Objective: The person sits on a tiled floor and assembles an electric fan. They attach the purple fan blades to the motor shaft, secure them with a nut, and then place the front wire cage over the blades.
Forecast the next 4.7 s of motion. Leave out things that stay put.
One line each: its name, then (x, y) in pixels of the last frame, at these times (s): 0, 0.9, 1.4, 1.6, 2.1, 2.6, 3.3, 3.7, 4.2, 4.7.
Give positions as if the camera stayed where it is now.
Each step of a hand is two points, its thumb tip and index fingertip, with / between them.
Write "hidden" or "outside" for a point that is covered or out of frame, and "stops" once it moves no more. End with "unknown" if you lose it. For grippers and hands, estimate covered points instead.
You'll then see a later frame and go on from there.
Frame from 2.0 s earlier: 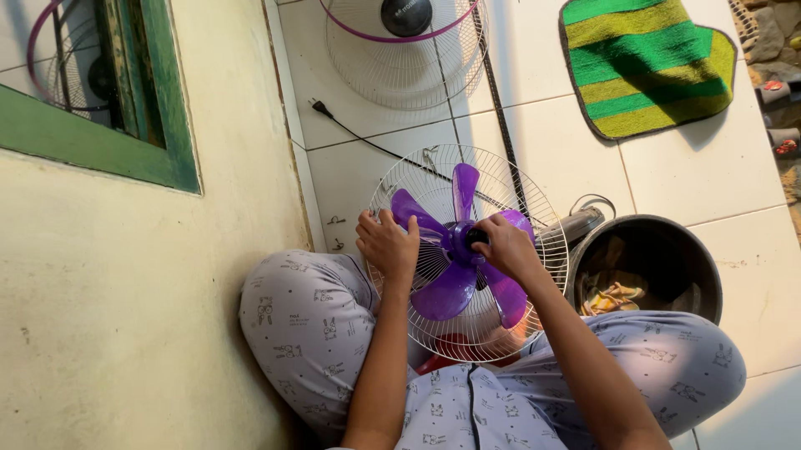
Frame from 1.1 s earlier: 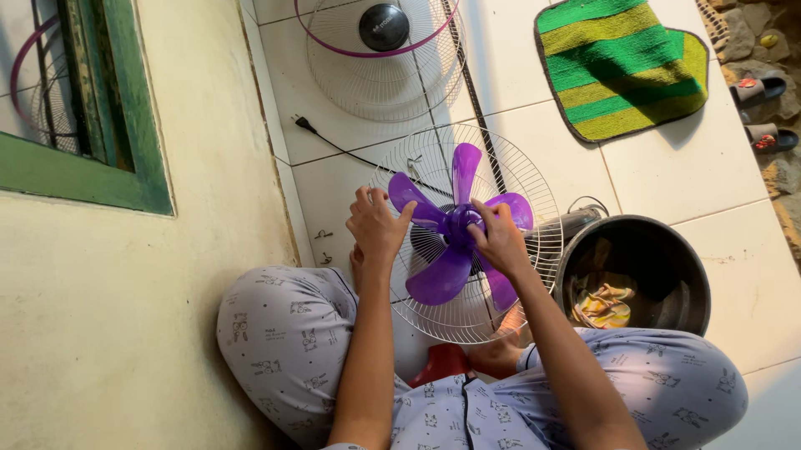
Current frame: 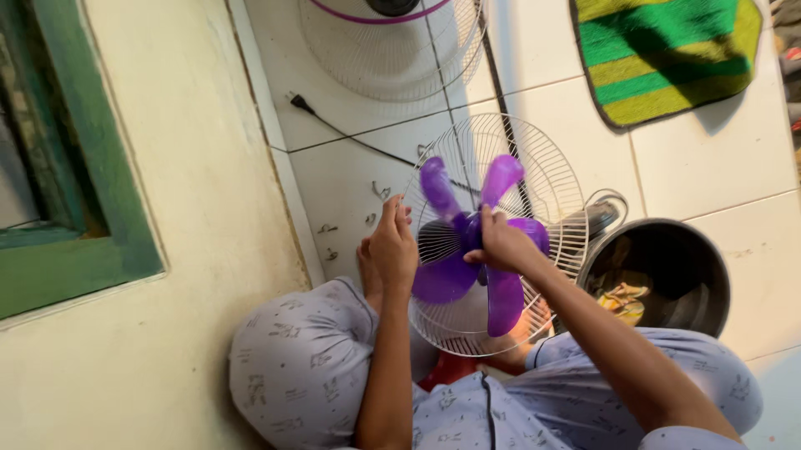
purple five-blade fan propeller: (477, 234) (474, 246) (478, 244) (478, 244) (480, 241) (478, 243) (527, 228) (518, 242) (528, 248) (529, 245)
white wire rear fan guard: (492, 234) (484, 245) (484, 245) (484, 245) (484, 245) (484, 245) (481, 239) (487, 246) (474, 241) (474, 241)
left hand: (399, 211)/(399, 199) (414, 219)/(403, 198) (398, 229)/(376, 200) (451, 233)/(434, 205) (426, 226)/(400, 201) (400, 228)/(359, 201) (382, 241)/(371, 205) (386, 239)/(376, 203) (476, 255)/(472, 237) (474, 257)/(469, 238)
right hand: (466, 259)/(490, 205) (479, 278)/(473, 215) (474, 263)/(488, 211) (470, 258)/(491, 208) (471, 235)/(510, 226) (471, 264)/(476, 215) (532, 255)/(518, 205) (521, 264)/(505, 218) (535, 275)/(523, 229) (533, 274)/(523, 223)

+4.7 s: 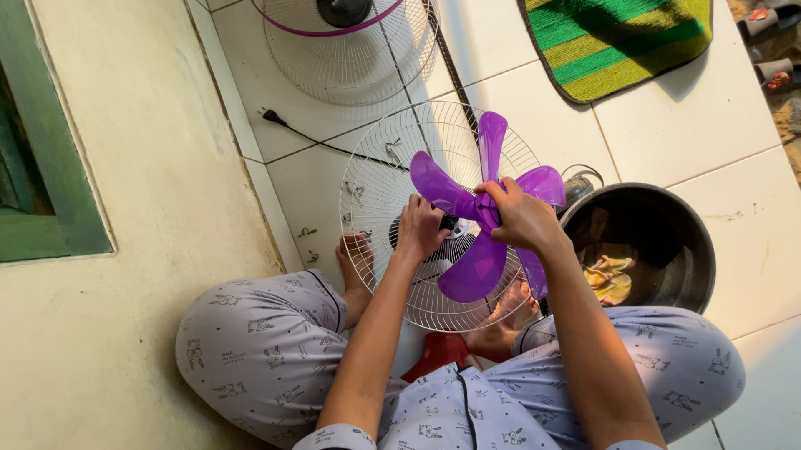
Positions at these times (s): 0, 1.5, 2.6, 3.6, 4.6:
left hand: (447, 233)/(440, 216) (445, 233)/(444, 204) (448, 204)/(443, 204) (448, 229)/(441, 210) (440, 222)/(463, 211)

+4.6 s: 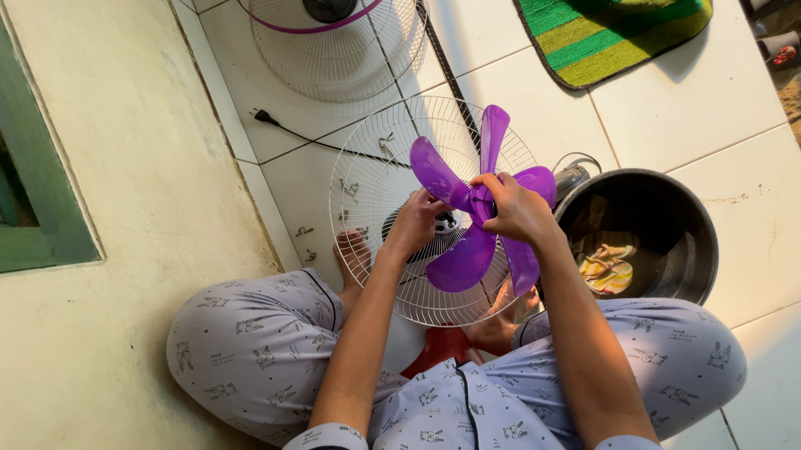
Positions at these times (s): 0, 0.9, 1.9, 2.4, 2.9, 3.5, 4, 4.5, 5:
purple five-blade fan propeller: (483, 202) (481, 202) (448, 205) (448, 204) (445, 201) (440, 198) (441, 197) stops
white wire rear fan guard: (437, 211) (437, 211) (440, 206) (441, 203) (441, 200) stops
left hand: (433, 218)/(455, 206) (437, 226)/(433, 201) (357, 218)/(339, 204) (353, 219)/(340, 201) stops
right hand: (484, 224)/(474, 180) (483, 225)/(474, 182) (454, 224)/(436, 184) (444, 231)/(442, 178) (449, 230)/(441, 174) (448, 229)/(430, 169) (444, 229)/(432, 162) (447, 224)/(443, 165) (446, 223)/(441, 161)

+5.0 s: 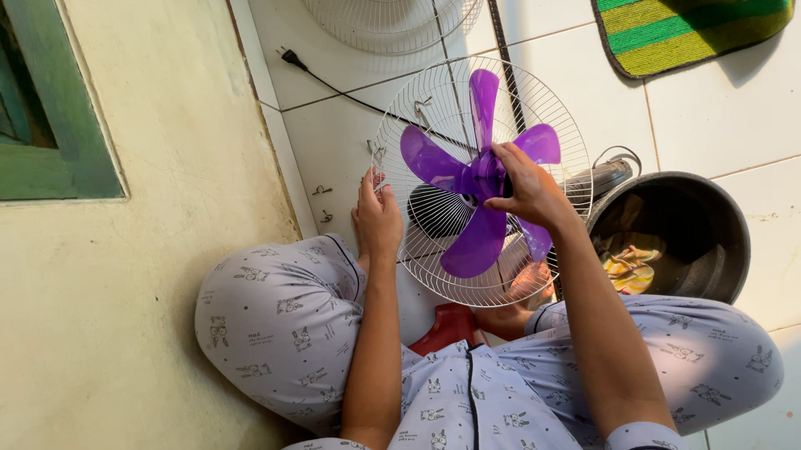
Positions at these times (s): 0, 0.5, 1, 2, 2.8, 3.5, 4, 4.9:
purple five-blade fan propeller: (488, 177) (490, 177) (491, 177) (482, 182) (508, 183) (513, 176) (505, 168) (514, 149)
white wire rear fan guard: (483, 181) (484, 180) (483, 178) (482, 182) (481, 182) (466, 182) (473, 170) (470, 167)
black lobed guard lock nut: (471, 189) (471, 189) (471, 189) (471, 189) (471, 189) (471, 189) (470, 180) (469, 167)
black blade cap nut: (506, 185) (508, 183) (509, 182) (497, 188) (528, 180) (536, 158) (526, 151) (535, 150)
left hand: (385, 188)/(371, 168) (387, 188)/(372, 168) (387, 187)/(372, 166) (388, 187)/(373, 166) (384, 190)/(378, 167) (382, 193)/(364, 168) (485, 194)/(481, 155) (473, 181)/(468, 178)
right hand: (485, 210)/(491, 143) (490, 206)/(494, 145) (489, 207)/(493, 144) (478, 213)/(478, 146) (510, 207)/(509, 154) (509, 175)/(515, 142) (503, 168)/(504, 140) (513, 142)/(506, 130)

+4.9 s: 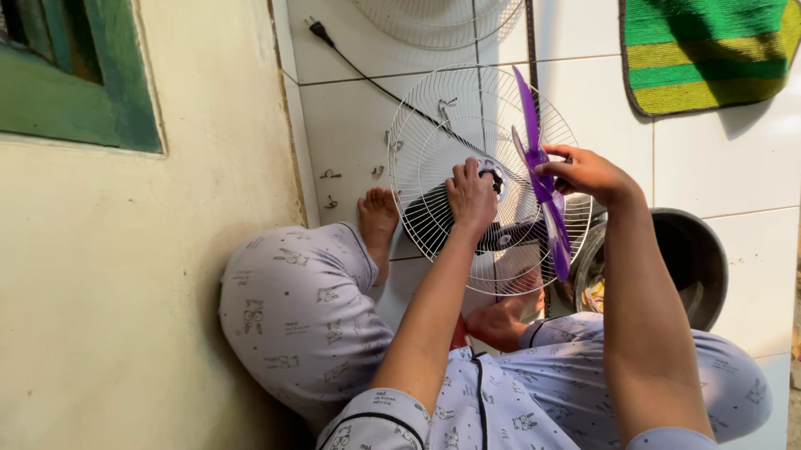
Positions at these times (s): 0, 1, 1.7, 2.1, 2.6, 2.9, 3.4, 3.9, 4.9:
purple five-blade fan propeller: (541, 174) (513, 183) (520, 197) (525, 200) (529, 200) (529, 202) (532, 203) (532, 201) (533, 195)
white wire rear fan guard: (489, 181) (472, 196) (472, 203) (472, 205) (465, 205) (463, 206) (461, 210) (459, 216) (441, 222)
black lobed guard lock nut: (491, 181) (468, 195) (469, 203) (469, 203) (460, 202) (459, 205) hidden hidden hidden
black blade cap nut: (562, 180) (534, 171) (545, 186) (550, 188) (555, 190) stops
left hand: (489, 196)/(485, 192) (483, 211)/(464, 205) (479, 225)/(466, 216) (475, 234)/(466, 211) (465, 228)/(454, 211) (458, 230)/(447, 215) (469, 217)/(460, 205) (474, 219)/(469, 213) (468, 216)/(441, 230)
right hand: (544, 167)/(536, 153) (513, 182)/(509, 162) (525, 194)/(521, 171) (528, 200)/(526, 173) (533, 200)/(529, 171) (532, 204)/(530, 169) (537, 206)/(536, 169) stops

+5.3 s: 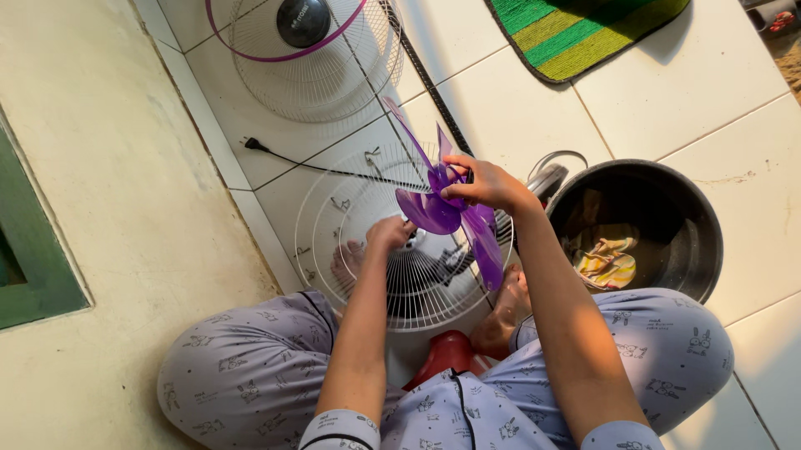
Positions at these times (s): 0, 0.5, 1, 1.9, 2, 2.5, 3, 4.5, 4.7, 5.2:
purple five-blade fan propeller: (447, 190) (443, 191) (437, 190) (423, 215) (422, 214) (424, 176) (373, 139) (367, 121) (389, 152) (412, 183)
white wire rear fan guard: (404, 233) (412, 209) (416, 189) (409, 189) (409, 190) (417, 178) (363, 148) (366, 134) (388, 166) (413, 195)
black lobed guard lock nut: (408, 234) (386, 223) (360, 211) (324, 229) (317, 230) (319, 226) (293, 235) (267, 245) (281, 259) (300, 271)
black blade cap nut: (467, 177) hidden hidden hidden hidden hidden (473, 237) hidden hidden hidden
black fan motor and stand: (411, 288) (411, 288) (411, 288) (411, 288) (411, 288) (411, 288) (411, 288) (368, 252) (374, 257) (378, 256)
left hand: (420, 222)/(403, 233) (412, 221)/(408, 220) (373, 209)/(378, 211) (344, 216)/(324, 221) (341, 220)/(318, 227) (329, 227)/(329, 219) (301, 230)/(302, 224) (279, 237)/(280, 227) (293, 253)/(293, 244) (314, 268)/(311, 257)
right hand: (445, 196)/(443, 164) (438, 206)/(441, 163) (434, 209)/(437, 162) (423, 239)/(415, 193) (426, 236)/(419, 194) (429, 226)/(428, 186) (457, 248)/(452, 239) (388, 242)/(383, 235) (401, 222)/(398, 226) (405, 245)/(408, 240)

